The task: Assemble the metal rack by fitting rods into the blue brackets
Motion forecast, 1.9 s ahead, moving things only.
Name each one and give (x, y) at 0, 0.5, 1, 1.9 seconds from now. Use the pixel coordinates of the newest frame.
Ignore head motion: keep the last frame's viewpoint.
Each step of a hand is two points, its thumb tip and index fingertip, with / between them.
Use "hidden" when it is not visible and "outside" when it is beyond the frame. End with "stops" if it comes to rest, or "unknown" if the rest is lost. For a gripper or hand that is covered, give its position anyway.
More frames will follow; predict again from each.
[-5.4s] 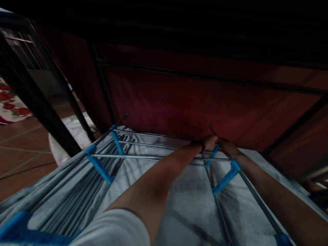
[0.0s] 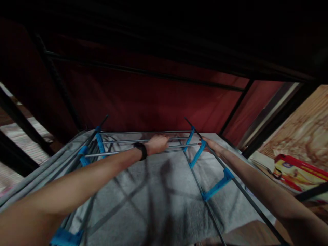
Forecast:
left hand: (168, 145)/(168, 141) (180, 148)/(179, 148) stops

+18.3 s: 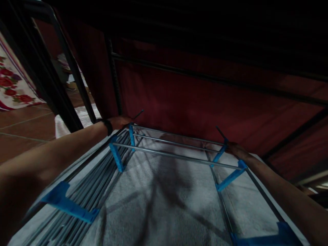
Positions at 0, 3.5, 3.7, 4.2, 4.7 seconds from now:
metal rack with blue brackets: (172, 154) (179, 151) stops
right hand: (224, 142)/(225, 145) outside outside (164, 232)/(158, 220) (196, 192)/(193, 189)

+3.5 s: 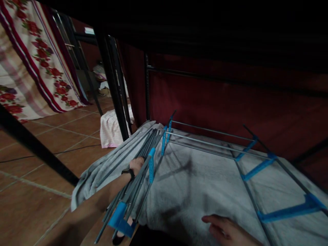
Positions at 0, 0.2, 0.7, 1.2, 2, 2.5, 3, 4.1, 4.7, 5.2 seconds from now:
gray metal rod: hidden hidden hidden (199, 194) (195, 148) (195, 146) (199, 145) hidden (202, 174) (211, 171)
right hand: (210, 230)/(201, 222) (208, 230)/(200, 223) (205, 197)/(197, 193) (224, 178)/(221, 175) (221, 150)/(224, 149) (223, 148)/(225, 148) (222, 150)/(225, 148) (245, 198)/(243, 197) (235, 187)/(235, 186) (224, 176)/(223, 177)

